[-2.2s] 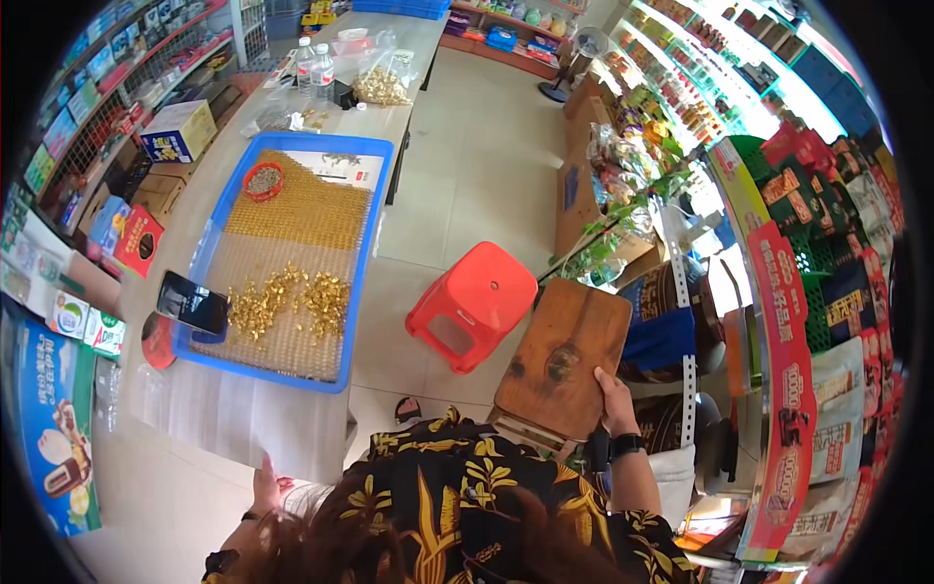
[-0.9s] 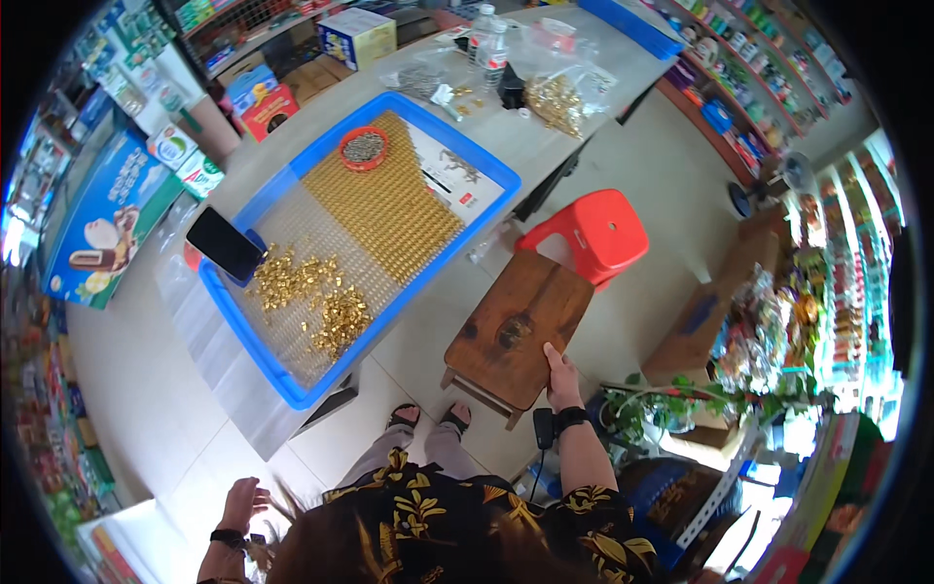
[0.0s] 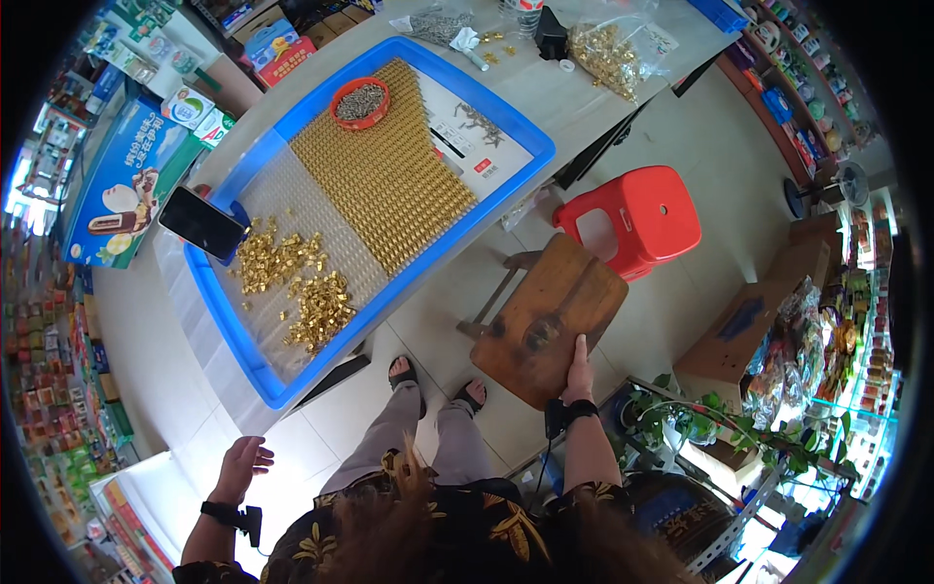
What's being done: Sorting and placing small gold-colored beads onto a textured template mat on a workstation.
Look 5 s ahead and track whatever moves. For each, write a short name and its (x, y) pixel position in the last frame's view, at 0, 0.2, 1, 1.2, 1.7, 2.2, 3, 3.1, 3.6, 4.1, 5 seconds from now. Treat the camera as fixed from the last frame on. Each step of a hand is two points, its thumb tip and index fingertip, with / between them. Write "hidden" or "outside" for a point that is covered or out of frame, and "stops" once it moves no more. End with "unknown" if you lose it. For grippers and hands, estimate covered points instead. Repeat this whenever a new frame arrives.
wooden stool: (549, 323) (529, 321) (518, 323) (518, 323) (518, 323) (518, 323) hidden hidden hidden hidden hidden
left hand: (255, 439)/(264, 442) (245, 430)/(254, 433) (257, 451)/(265, 450) (262, 441)/(270, 441) (280, 396)/(284, 395) (281, 402)/(279, 399) (274, 393)/(272, 396) (271, 393)/(270, 396) (267, 391)/(266, 396) (253, 389)/(260, 397) (253, 389)/(260, 400)
right hand: (581, 336)/(568, 339) (568, 333)/(556, 332) (550, 494)/(535, 501) (537, 507)/(521, 511) (538, 473)/(530, 474) (562, 427)/(564, 426) (597, 258)/(610, 278) (580, 237)/(597, 255) (582, 241)/(579, 241) (556, 118)/(550, 138) (562, 156)/(553, 145)

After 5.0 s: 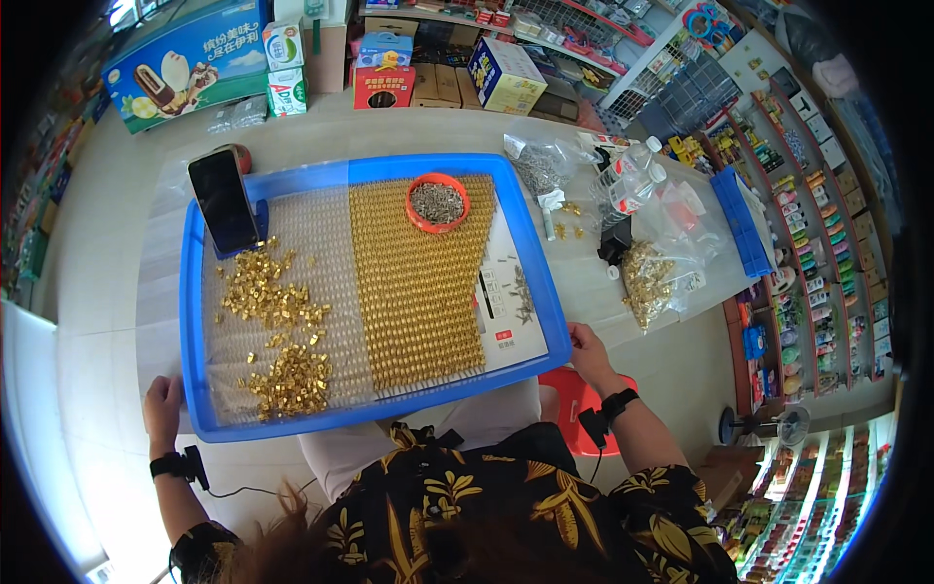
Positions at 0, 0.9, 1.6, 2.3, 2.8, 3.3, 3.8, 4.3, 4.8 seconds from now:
left hand: (173, 379)/(174, 393) (284, 488)/(294, 488) (392, 409)/(392, 393) (403, 403)/(404, 388) (402, 411)/(403, 396) (396, 417)/(398, 400) (399, 441)/(402, 420) (373, 429)/(384, 417) (390, 426)/(402, 428)
right hand: (561, 343)/(558, 329) (577, 430)/(565, 437) (485, 399)/(479, 387) (479, 400)/(474, 394) (556, 472)/(540, 475) (559, 456)/(543, 467) (576, 411)/(569, 413) (583, 466)/(569, 467) (717, 435)/(712, 439)

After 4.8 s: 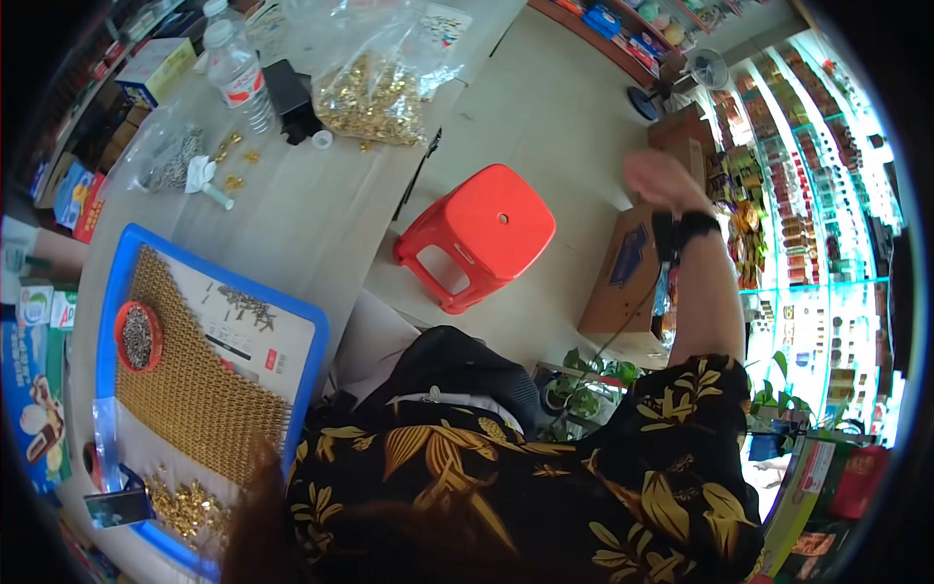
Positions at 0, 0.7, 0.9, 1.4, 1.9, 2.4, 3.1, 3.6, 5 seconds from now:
left hand: (311, 493)/(324, 476) (252, 572)/(238, 548) outside (157, 583)/(145, 560) (160, 522)/(151, 494) (119, 458)/(117, 430) (109, 400)/(115, 383) (202, 537)/(190, 539) (277, 538)/(254, 549)

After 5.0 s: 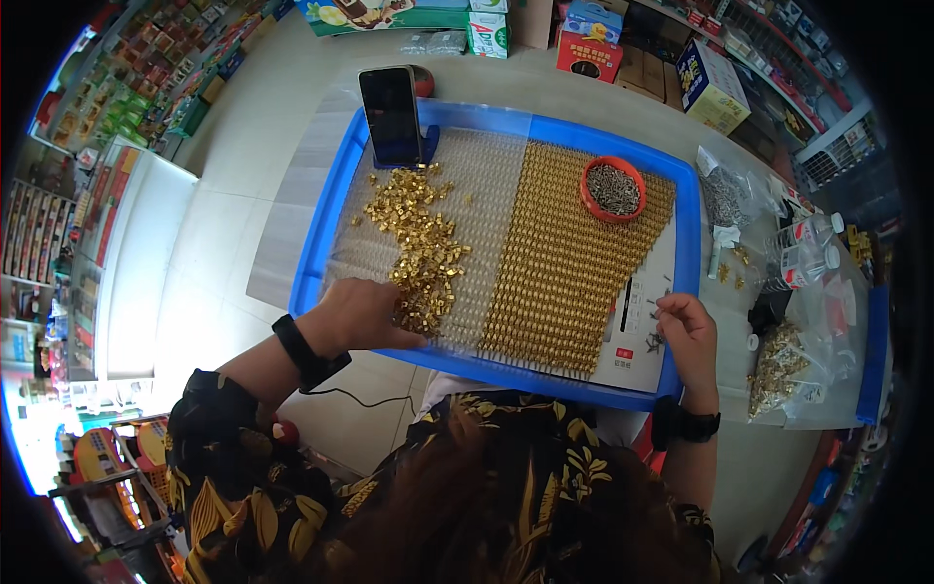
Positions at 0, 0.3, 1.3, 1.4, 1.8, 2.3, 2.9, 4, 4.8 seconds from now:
left hand: (411, 342)/(380, 305) (413, 328)/(398, 295) (411, 333)/(399, 301) (410, 328)/(401, 300) (401, 277)/(394, 257) (424, 339)/(435, 335) (399, 286)/(388, 279) (376, 257)/(366, 242) (500, 292)/(482, 280)

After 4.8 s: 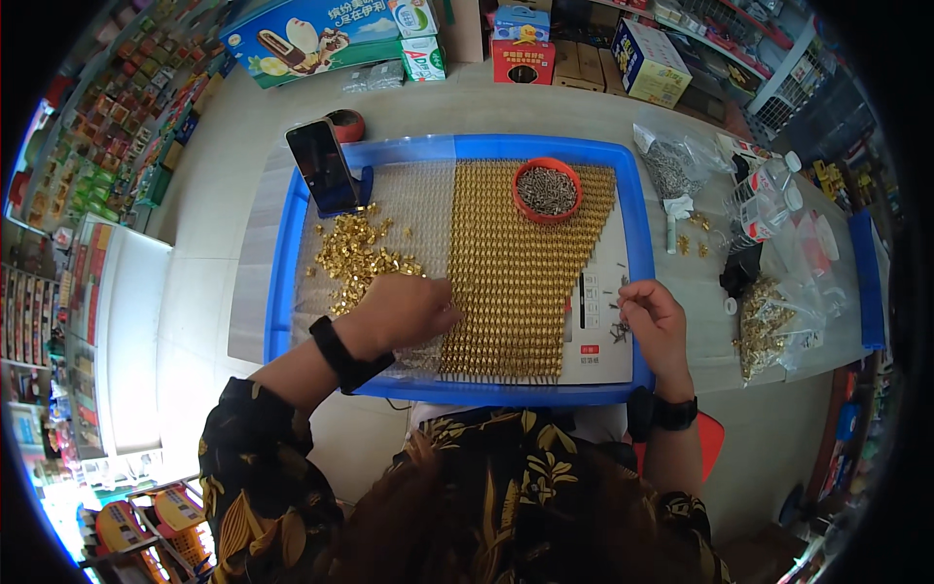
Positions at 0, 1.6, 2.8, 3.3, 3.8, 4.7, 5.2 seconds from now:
clear plastic sheet: (379, 251) (377, 259) (408, 255) (414, 254) (420, 254) (416, 258) (418, 244)
left hand: (452, 315)/(433, 306) (453, 370)/(449, 364) (440, 146)/(439, 130) (449, 137)/(448, 135) (466, 128)/(463, 127) (445, 383)/(461, 380) (447, 380)/(456, 378)

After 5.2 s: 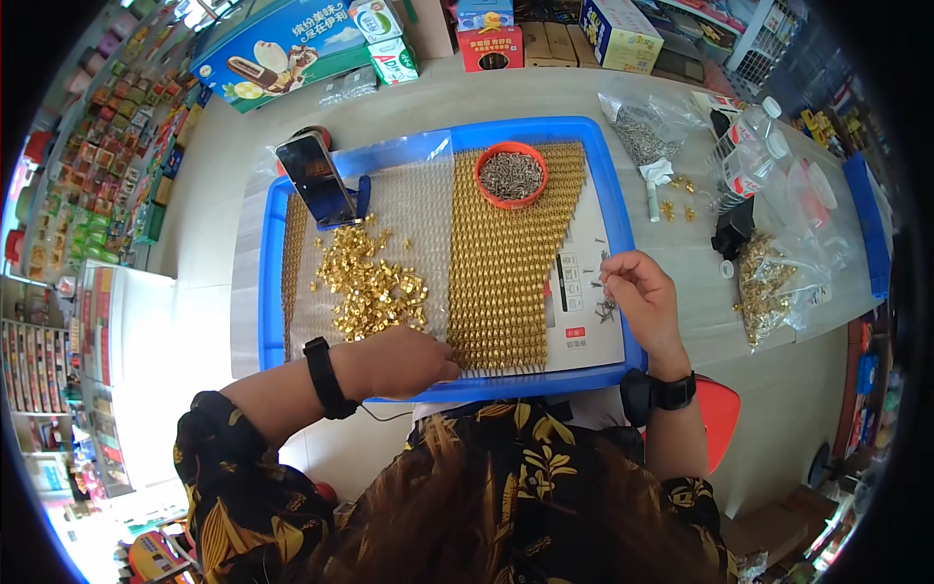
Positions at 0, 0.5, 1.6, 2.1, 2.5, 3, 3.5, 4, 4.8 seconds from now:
handful of gold beads: hidden hidden hidden hidden (381, 303) (374, 275) (482, 277) (510, 305) (517, 298)
left hand: (433, 380)/(442, 377) (448, 372)/(456, 367) (442, 345)/(456, 293) (431, 326)/(435, 308) (409, 301)/(410, 293) (378, 245)/(383, 237) (493, 239)/(497, 233) (533, 272)/(537, 266) (531, 268)/(538, 260)
right hand: (612, 280)/(606, 268) (613, 282)/(606, 271) (614, 280)/(608, 269) (608, 282)/(603, 270) (608, 283)/(602, 270) (605, 282)/(600, 270) (643, 238)/(635, 224) (545, 268)/(538, 256) (547, 281)/(546, 266)

